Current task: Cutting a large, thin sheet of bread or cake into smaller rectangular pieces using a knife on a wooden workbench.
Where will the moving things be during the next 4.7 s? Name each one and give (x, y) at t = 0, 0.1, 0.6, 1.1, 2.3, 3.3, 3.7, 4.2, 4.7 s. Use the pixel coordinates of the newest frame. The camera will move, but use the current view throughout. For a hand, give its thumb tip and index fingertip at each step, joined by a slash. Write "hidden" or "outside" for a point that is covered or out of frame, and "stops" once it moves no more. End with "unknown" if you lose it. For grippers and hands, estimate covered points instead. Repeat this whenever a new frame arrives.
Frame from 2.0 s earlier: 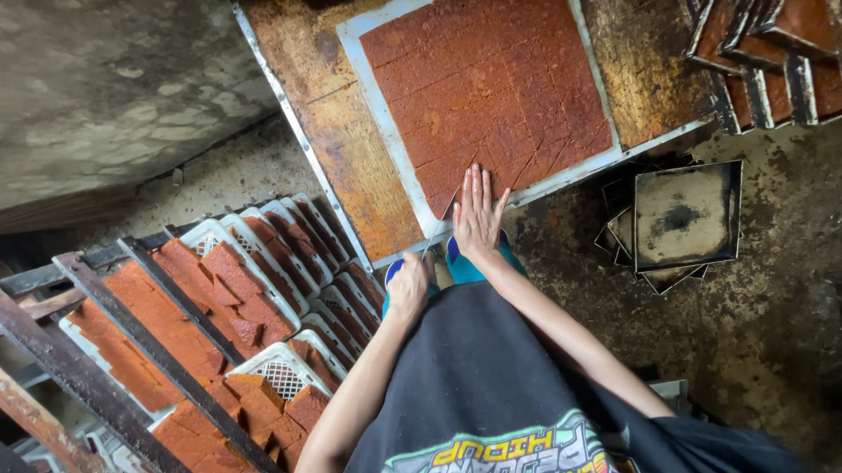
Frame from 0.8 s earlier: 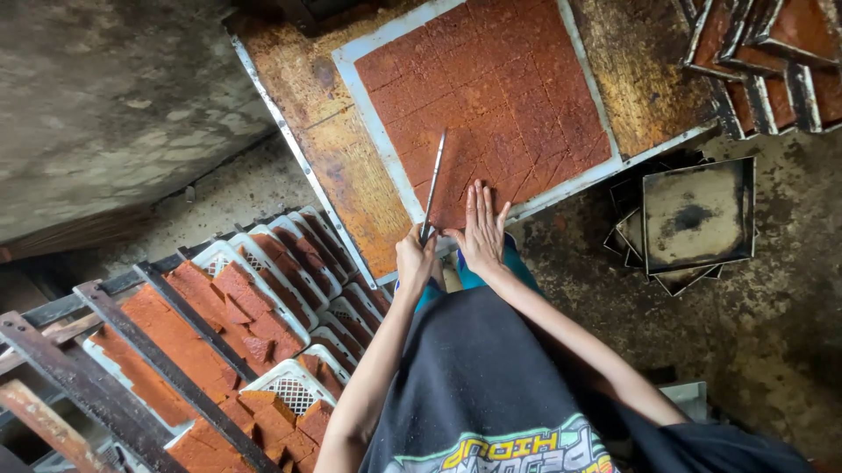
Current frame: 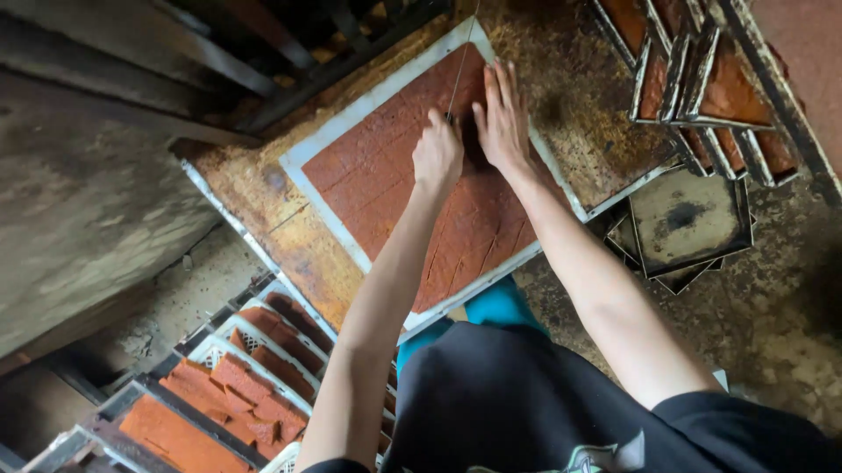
long knife with dark handle: (459, 72) (468, 54) (465, 63) (461, 85) (456, 109) (444, 145) (441, 154) (438, 169) (434, 181)
left hand: (458, 118)/(439, 121) (470, 89)/(451, 102) (456, 87)/(437, 79) (453, 126)/(429, 113) (445, 143)/(435, 153) (436, 185)/(422, 188) (434, 195)/(418, 196) (428, 205)/(418, 209) (420, 223)/(409, 219)
right hand: (478, 99)/(487, 63) (472, 87)/(484, 48) (462, 84)/(475, 44) (471, 85)/(477, 45) (461, 124)/(465, 87) (451, 129)/(463, 87) (451, 127)/(463, 86) (445, 157)/(464, 117) (435, 232)/(434, 192)

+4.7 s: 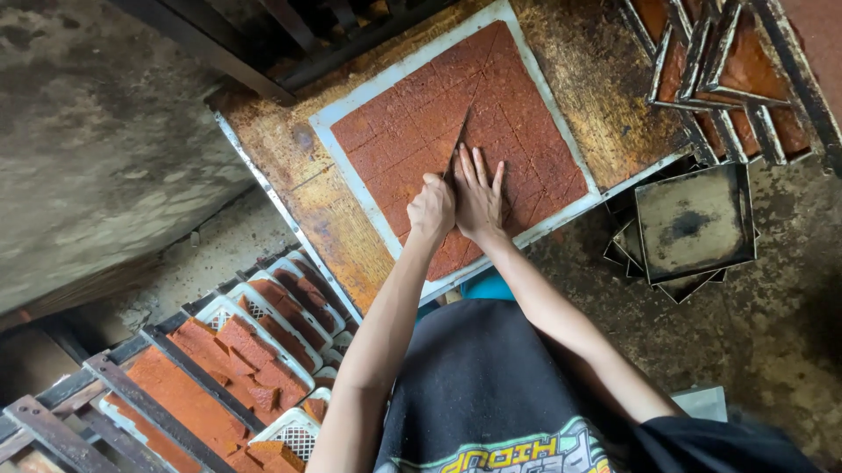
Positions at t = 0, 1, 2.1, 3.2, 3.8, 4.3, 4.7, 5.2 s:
long knife with dark handle: (455, 147) (444, 178) (433, 209) (415, 254) (408, 279) (373, 287) (365, 263) (381, 177)
left hand: (438, 187)/(428, 182) (429, 217)/(419, 213) (418, 245)/(412, 244) (400, 296)/(397, 296) (388, 327)/(388, 323) (378, 327)/(372, 331) (371, 307)/(366, 311) (389, 225)/(381, 232)
right hand: (453, 193)/(456, 153) (446, 188)/(454, 150) (438, 243)/(430, 207) (421, 246)/(429, 211) (421, 246)/(428, 214) (393, 271)/(413, 223) (400, 251)/(390, 224) (395, 240)/(404, 208)

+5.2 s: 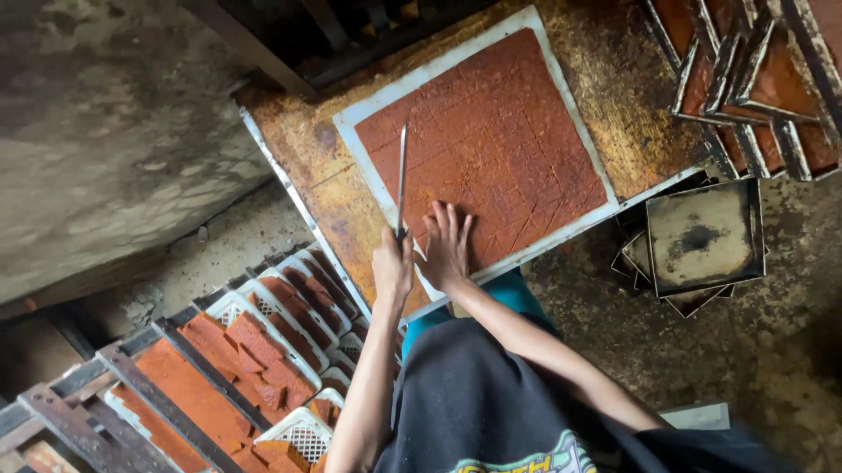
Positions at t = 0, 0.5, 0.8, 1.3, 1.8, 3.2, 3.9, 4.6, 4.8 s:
long knife with dark handle: (401, 187) (483, 48) (484, 55) (487, 53) (479, 78) (470, 119) (454, 151) (445, 170) (442, 176)
left hand: (408, 234)/(399, 241) (481, 82)/(467, 94) (480, 88)/(464, 102) (479, 91)/(464, 98) (463, 118)/(450, 122) (449, 163)/(436, 151) (437, 194)/(422, 183) (427, 218)/(411, 204) (424, 218)/(410, 203)
right hand: (413, 249)/(424, 217) (488, 75)/(497, 41) (487, 75)/(493, 41) (486, 75)/(494, 41) (487, 77)/(494, 40) (472, 174)/(469, 127) (455, 164)/(464, 127) (451, 218)/(440, 179) (436, 233)/(438, 195)

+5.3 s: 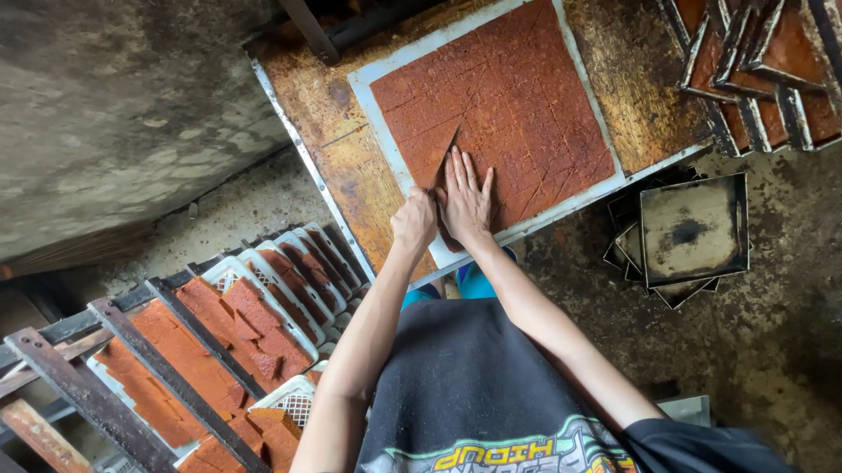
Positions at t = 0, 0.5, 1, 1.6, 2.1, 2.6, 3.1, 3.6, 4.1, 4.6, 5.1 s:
long knife with dark handle: (442, 163) (433, 185) (417, 220) (394, 236) (373, 216) (432, 77) (467, 32) (462, 51) (457, 65) (445, 85) (447, 88)
left hand: (427, 202)/(413, 193) (417, 222)/(402, 212) (402, 265)/(393, 267) (392, 279)/(381, 283) (382, 252)/(376, 259) (429, 127)/(417, 132) (466, 58)/(450, 73) (449, 91)/(430, 77) (439, 109)/(421, 97) (426, 134)/(409, 121) (430, 132)/(414, 118)
right hand: (438, 189)/(447, 156) (438, 188)/(447, 153) (436, 187)/(444, 152) (387, 211)/(408, 158) (406, 200)/(411, 157) (446, 112)/(464, 72) (474, 57)/(474, 20) (469, 57)/(473, 23) (468, 57)/(472, 20) (467, 54)/(469, 18) (445, 137)/(447, 97)

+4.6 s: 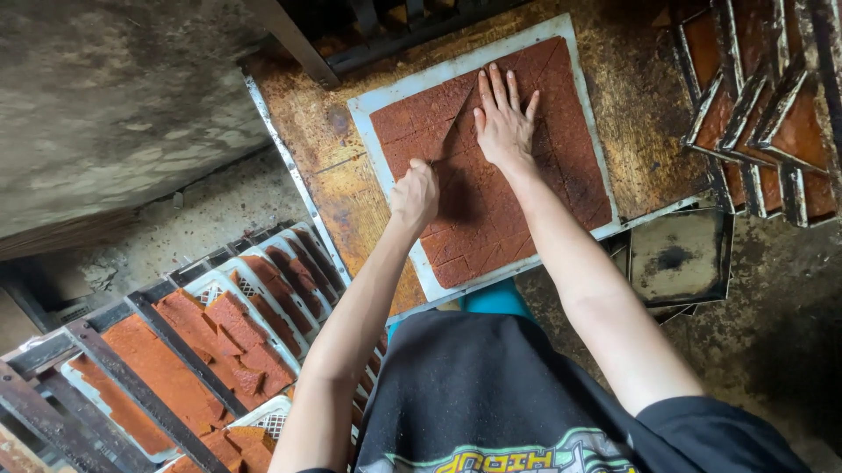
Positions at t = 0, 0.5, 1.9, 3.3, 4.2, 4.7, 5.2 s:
long knife with dark handle: (450, 130) (451, 134) (422, 188) (391, 172) (437, 96) (427, 121) (422, 125)
left hand: (427, 178)/(410, 162) (430, 177)/(415, 162) (409, 223)/(397, 226) (386, 220)/(376, 228) (423, 139)/(408, 131) (405, 165)/(390, 146) (403, 170)/(386, 153)
right hand: (475, 107)/(481, 70) (446, 186)/(451, 148) (422, 206)/(431, 171) (396, 200)/(410, 157) (440, 155)/(434, 109) (424, 149)/(432, 111) (414, 150)/(427, 112)

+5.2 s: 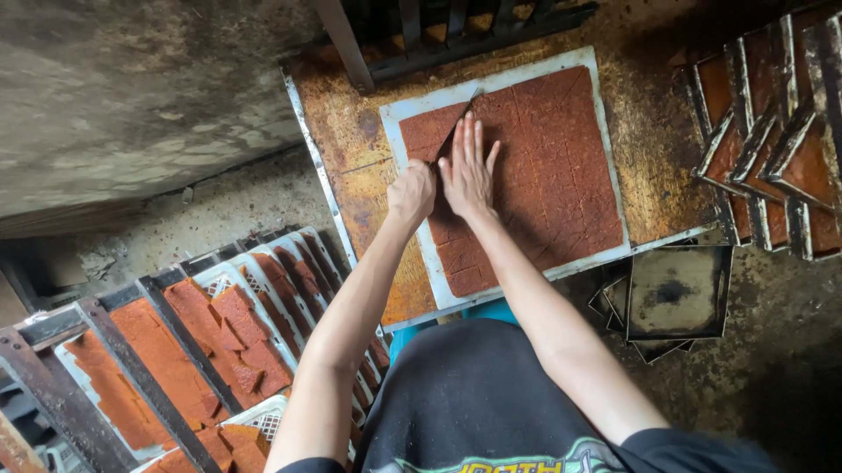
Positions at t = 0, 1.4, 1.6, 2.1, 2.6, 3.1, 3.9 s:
long knife with dark handle: (449, 134) (391, 222) (378, 240) (373, 164) (412, 125) (417, 123) (386, 176)
left hand: (426, 175)/(411, 158) (378, 256)/(362, 260) (364, 278)/(351, 285) (372, 207)/(364, 219) (405, 157)/(390, 164) (406, 153)/(384, 151) (374, 222)/(360, 222)
right hand: (442, 154)/(458, 120) (432, 165)/(447, 129) (428, 163)/(448, 128) (391, 167)/(417, 122) (402, 168)/(418, 128) (407, 165)/(420, 125) (407, 163)/(422, 121)

